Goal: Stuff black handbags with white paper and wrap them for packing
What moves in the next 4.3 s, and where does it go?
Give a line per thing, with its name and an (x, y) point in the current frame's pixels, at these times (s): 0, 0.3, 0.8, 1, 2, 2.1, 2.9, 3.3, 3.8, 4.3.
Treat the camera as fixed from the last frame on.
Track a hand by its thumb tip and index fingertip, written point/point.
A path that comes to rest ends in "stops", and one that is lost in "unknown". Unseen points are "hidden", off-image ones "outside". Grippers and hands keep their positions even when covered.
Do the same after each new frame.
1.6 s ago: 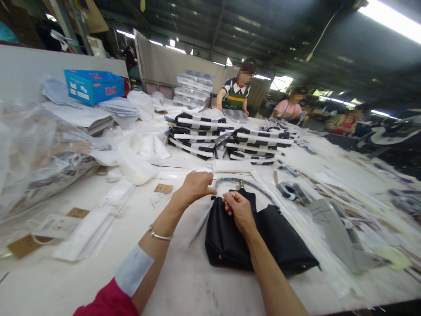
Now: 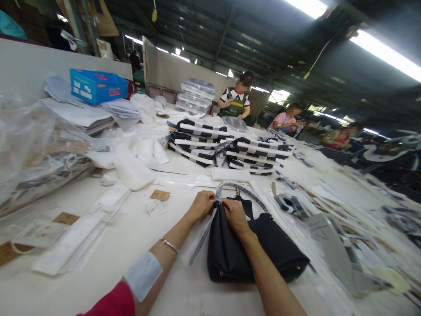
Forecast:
left hand: (214, 203)/(216, 205) (208, 201)/(208, 200) (213, 195)/(211, 196) (214, 196)/(211, 195) (216, 191)/(213, 194) (217, 190)/(214, 194) (214, 193)/(213, 192) (215, 187)/(215, 193) (216, 199)/(216, 189) (213, 193)/(210, 195)
right hand: (223, 205)/(217, 202) (225, 206)/(223, 199) (226, 208)/(232, 201) (225, 208)/(231, 204) (220, 196)/(217, 195) (223, 194)/(219, 192) (217, 189)/(217, 194) (216, 194)/(214, 195) (219, 193)/(217, 195) (220, 192)/(218, 194)

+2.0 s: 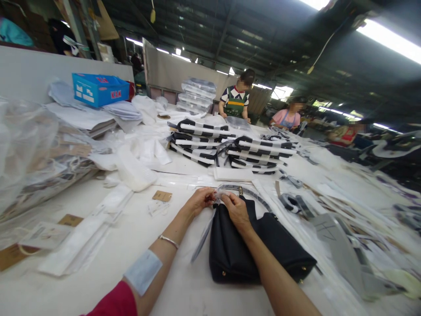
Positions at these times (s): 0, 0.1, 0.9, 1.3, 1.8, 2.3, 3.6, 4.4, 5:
black handbag: (258, 247) (258, 246) (260, 247) (261, 247) (262, 250) (262, 253) (261, 254) (254, 241) (246, 237)
brown and white hang tag: (216, 197) (218, 196) (215, 195) (214, 199) (216, 195) (217, 197) (203, 199) (215, 202) (226, 205)
left hand: (217, 191)/(215, 195) (218, 190)/(215, 194) (215, 193)/(215, 192) (216, 187)/(217, 193) (218, 199)/(218, 189) (214, 193)/(211, 196) (199, 201)/(196, 194) (226, 214)/(230, 211) (257, 281)/(261, 235)
right hand: (222, 196)/(219, 195) (224, 195)/(221, 192) (219, 189)/(219, 195) (217, 194)/(216, 195) (220, 193)/(219, 195) (222, 192)/(220, 194) (220, 196)/(218, 197) (230, 185)/(227, 194) (281, 287)/(269, 233)

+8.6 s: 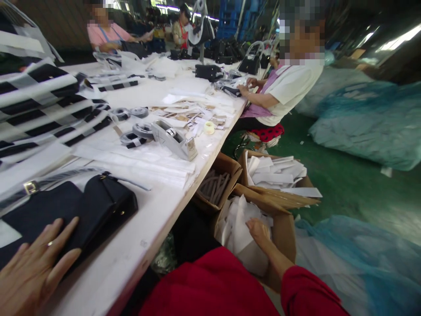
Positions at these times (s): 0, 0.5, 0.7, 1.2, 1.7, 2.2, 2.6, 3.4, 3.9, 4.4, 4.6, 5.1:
white paper sheet: (247, 230) (229, 156) (65, 214) outside outside (41, 242) (25, 254) (36, 248) (28, 240) (26, 245) (34, 242) (41, 242)
right hand: (247, 221)/(249, 228) (220, 190)/(223, 190) (89, 250)/(76, 267) (23, 313)/(43, 268) (59, 238)/(16, 245) (60, 270)/(43, 255) (38, 308)/(29, 266) (54, 260)/(48, 254) (46, 263)/(46, 256) (48, 251)/(65, 248) (56, 250)/(73, 246) (49, 256)/(56, 250)

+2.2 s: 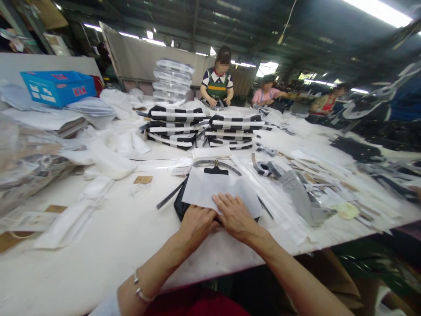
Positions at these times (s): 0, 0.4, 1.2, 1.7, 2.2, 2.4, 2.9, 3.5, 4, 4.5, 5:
left hand: (219, 222)/(215, 215) (204, 211)/(206, 190) (203, 213)/(208, 212) (221, 207)/(219, 211) (214, 205)/(217, 203) (214, 207)/(219, 200) (215, 207)/(218, 203) (215, 209)/(218, 202) (217, 210)/(219, 206) (218, 210)/(221, 206) (218, 212)/(222, 210)
right hand: (218, 213)/(214, 197) (209, 222)/(211, 198) (221, 206)/(215, 199) (221, 205)/(216, 200) (224, 200)/(224, 204) (223, 202)/(224, 206) (220, 202)/(219, 200) (219, 201)/(215, 201) (220, 203)/(217, 203) (223, 202)/(219, 205) (223, 203)/(221, 206)

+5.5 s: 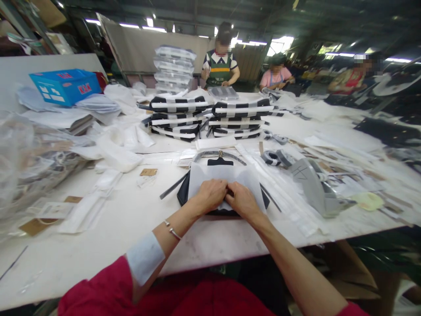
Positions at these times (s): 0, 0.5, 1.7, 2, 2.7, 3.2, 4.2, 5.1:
white paper sheet: (225, 183) (218, 187) (226, 186) (224, 189) (222, 189) (222, 189) (221, 194) (221, 194)
left hand: (224, 188)/(223, 188) (220, 190)/(224, 190) (218, 175)/(216, 176) (220, 176)/(216, 178) (219, 170)/(212, 175) (213, 171)/(207, 159) (203, 177)/(214, 173) (204, 176)/(213, 176)
right hand: (227, 193)/(226, 194) (226, 172)/(222, 175) (221, 179)/(220, 175) (224, 177)/(223, 174) (222, 173)/(228, 179) (225, 173)/(235, 160) (224, 181)/(223, 176) (225, 193)/(220, 191)

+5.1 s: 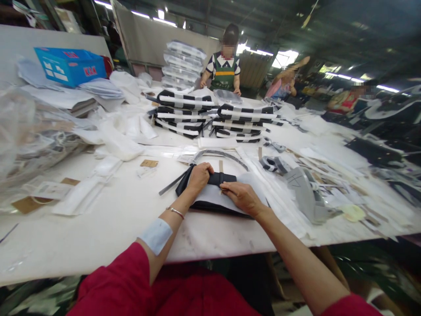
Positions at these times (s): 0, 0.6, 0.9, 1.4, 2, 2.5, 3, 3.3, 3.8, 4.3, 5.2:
black handbag: (220, 190) (220, 191) (220, 191) (221, 191) (218, 189) (218, 192) (219, 188) (221, 187) (221, 181) stops
white paper sheet: (222, 193) (222, 193) (222, 193) (222, 193) (222, 193) (222, 193) (221, 191) (223, 189) (224, 183) stops
left hand: (205, 173)/(213, 174) (206, 172)/(214, 174) (217, 186)/(223, 192) (217, 202)/(222, 201) (215, 202)/(221, 204) (217, 204)/(224, 198) (201, 203)/(206, 196) (199, 205)/(206, 195) (201, 195)/(207, 187) (208, 196)/(223, 191) (208, 201)/(226, 193)
right hand: (224, 191)/(219, 189) (223, 193)/(219, 191) (222, 195)/(220, 193) (223, 194)/(218, 195) (223, 193)/(222, 197) (226, 190)/(224, 189) (233, 196)/(230, 194) (234, 203)/(233, 195) (237, 197)/(230, 189) (240, 197)/(230, 191) (244, 191)/(239, 185)

